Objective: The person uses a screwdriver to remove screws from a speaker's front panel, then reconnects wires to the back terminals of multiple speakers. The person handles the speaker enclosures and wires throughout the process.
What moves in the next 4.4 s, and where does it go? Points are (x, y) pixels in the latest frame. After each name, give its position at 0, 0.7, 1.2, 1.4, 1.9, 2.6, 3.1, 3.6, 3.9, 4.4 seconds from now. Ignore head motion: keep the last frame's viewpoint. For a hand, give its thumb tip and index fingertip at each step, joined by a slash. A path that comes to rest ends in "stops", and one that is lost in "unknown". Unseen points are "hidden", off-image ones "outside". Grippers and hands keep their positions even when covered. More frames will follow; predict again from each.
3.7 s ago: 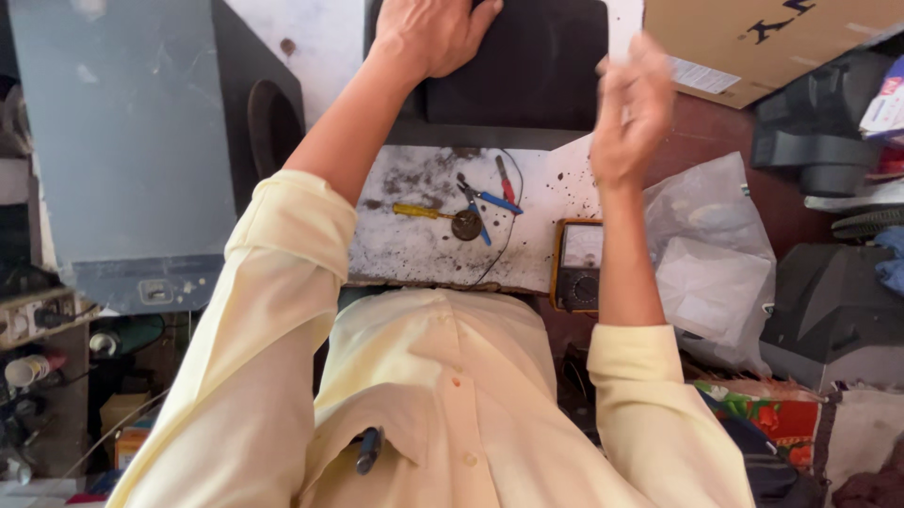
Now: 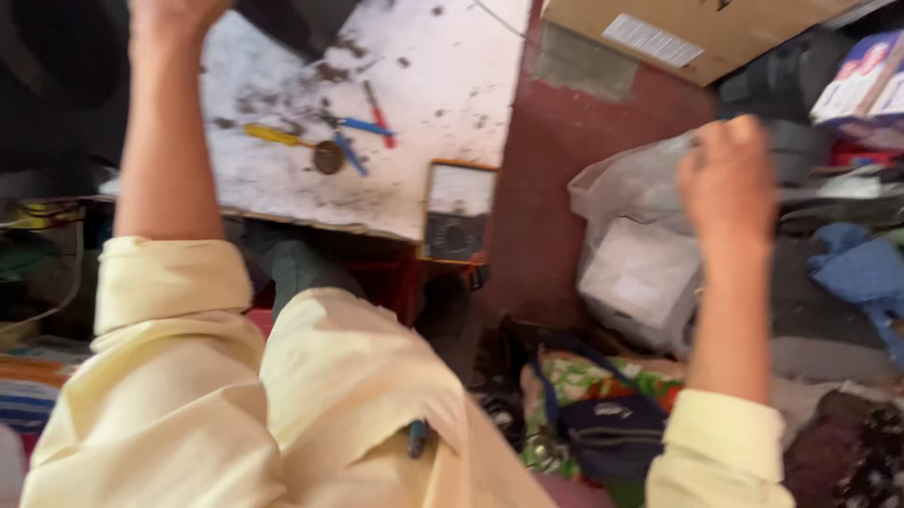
long thin black speaker wire: (501, 21) (712, 15) outside outside outside outside outside outside outside outside
right hand: (696, 160)/(703, 154) outside outside outside outside outside outside outside outside outside

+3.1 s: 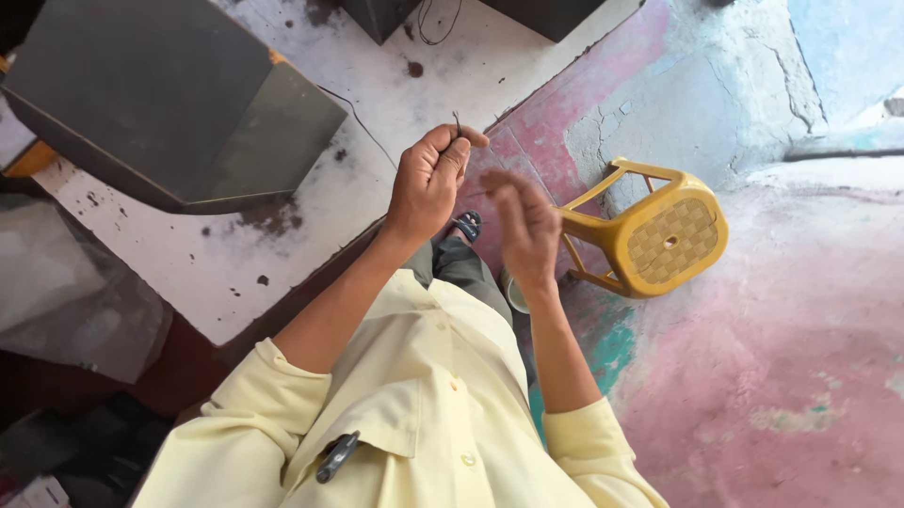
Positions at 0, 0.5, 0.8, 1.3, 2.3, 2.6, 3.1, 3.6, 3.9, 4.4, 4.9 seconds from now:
long thin black speaker wire: (374, 141) (363, 107) (361, 101) (380, 114) (373, 117) (371, 114) (468, 94) (379, 129) stops
short thin black speaker wire: (438, 31) (438, 31) (438, 31) (438, 31) outside (472, 42) (385, 40) stops
left hand: (467, 142)/(482, 148) (456, 103)/(457, 96) (446, 75)/(442, 61) (463, 56)/(457, 43) outside (446, 18)/(443, 28) (422, 72)/(411, 82) outside outside outside outside
right hand: (489, 192)/(484, 170) (458, 87)/(456, 83) (458, 79)/(458, 80) (484, 55)/(480, 64) (496, 39)/(491, 38) (501, 20)/(496, 23) outside (467, 7)/outside (468, 9)/(459, 2) outside outside

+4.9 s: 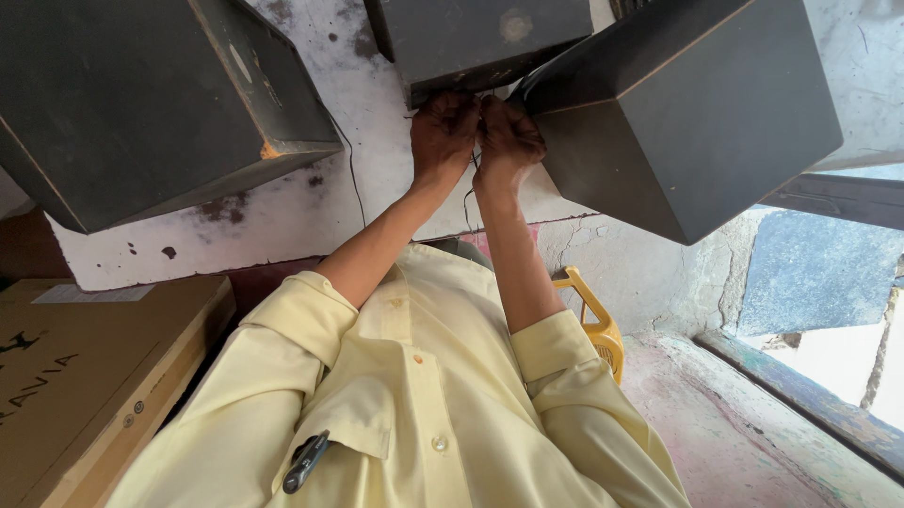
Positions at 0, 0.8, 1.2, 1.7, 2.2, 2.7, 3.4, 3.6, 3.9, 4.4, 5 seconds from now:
right hand: (493, 103)/(491, 101) (491, 102)/(490, 95) (493, 100)/(491, 91) (493, 91)/(495, 82) (493, 95)/(493, 93) (510, 111)/(501, 114) (509, 126)/(499, 139) (509, 124)/(500, 133) (510, 121)/(503, 123) (497, 103)/(491, 95) (505, 94)/(492, 86)

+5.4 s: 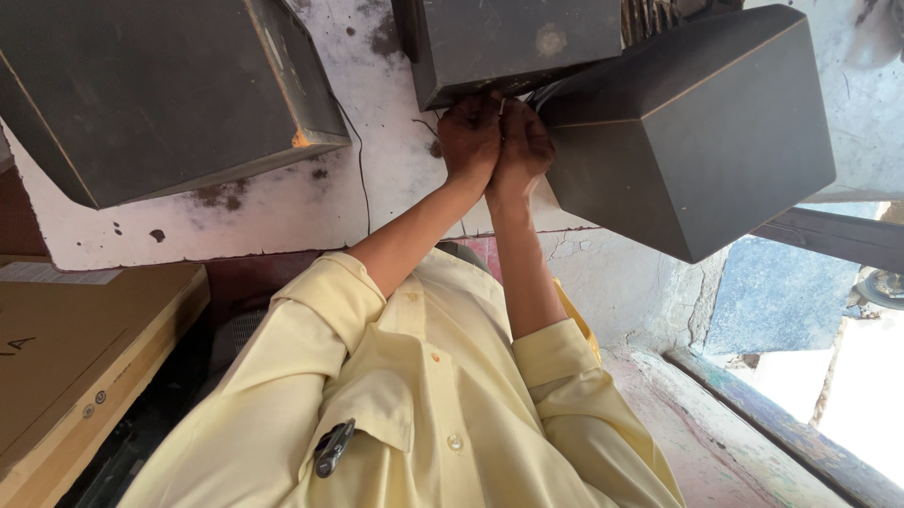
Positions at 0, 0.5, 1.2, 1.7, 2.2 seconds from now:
black speaker box with chipped corner: (169, 93) (169, 93) (169, 93) (165, 83) (202, 133)
left hand: (496, 96)/(498, 105) (491, 97)/(492, 96) (292, 154)/(254, 117) (50, 45)/(30, 3) (265, 301)/(173, 142)

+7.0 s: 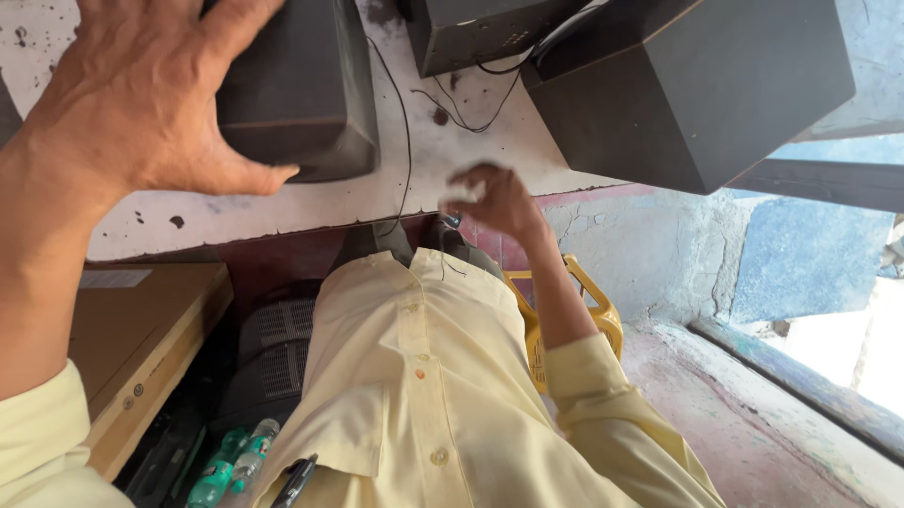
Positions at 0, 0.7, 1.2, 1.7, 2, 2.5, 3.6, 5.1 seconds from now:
black speaker box with chipped corner: (275, 85) (225, 85) stops
short thin black speaker wire: (477, 128) (513, 104) (508, 77) (511, 105) (509, 100) (510, 100) (499, 110) (497, 109)
left hand: (274, 172)/outside (428, 267)/(416, 227) (496, 87)/(498, 82) (489, 79)/(488, 81) (496, 68)/(493, 77) (506, 65)/(507, 78) (501, 48)/(501, 59) (503, 56)/(505, 57)
right hand: (454, 209)/(459, 185) (501, 121)/(503, 121) (500, 98)/(504, 93) (543, 101)/(539, 101) (537, 115)/(533, 102) (540, 118)/(533, 106) (519, 80)/(514, 77) (516, 73)/(517, 48)

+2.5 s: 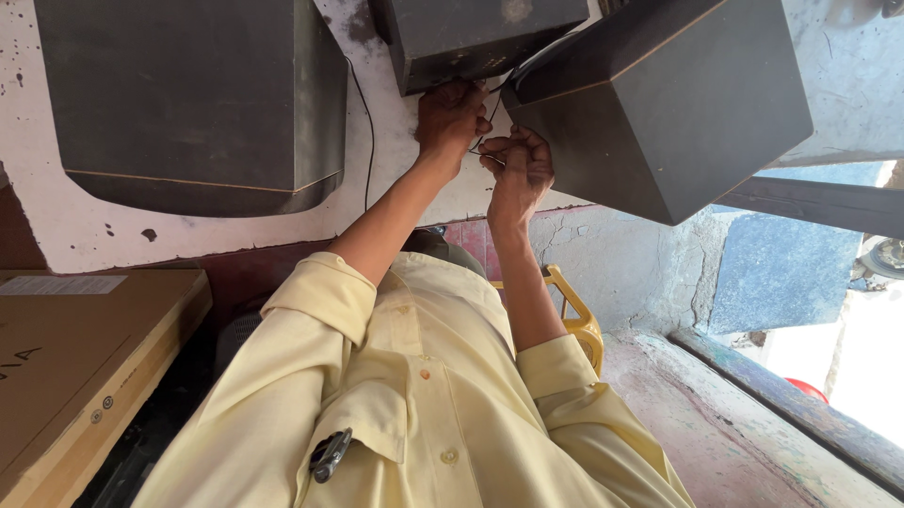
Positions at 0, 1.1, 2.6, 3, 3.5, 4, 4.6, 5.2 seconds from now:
short thin black speaker wire: (489, 121) (478, 130) (476, 129) (479, 121) (478, 119) (477, 115) (462, 113) (461, 113)
left hand: (484, 88)/(485, 99) (480, 70)/(480, 80) (482, 78)/(484, 78) (485, 79)/(486, 79) (484, 75)/(482, 80) (480, 73)/(483, 79) (453, 101)/(435, 86) (450, 128)/(444, 98)
right hand: (517, 141)/(511, 129) (497, 103)/(492, 100) (494, 95)/(495, 71) (499, 82)/(497, 73) (496, 80)/(490, 75) (498, 77)/(491, 71) (479, 89)/(479, 85) (484, 80)/(479, 77)

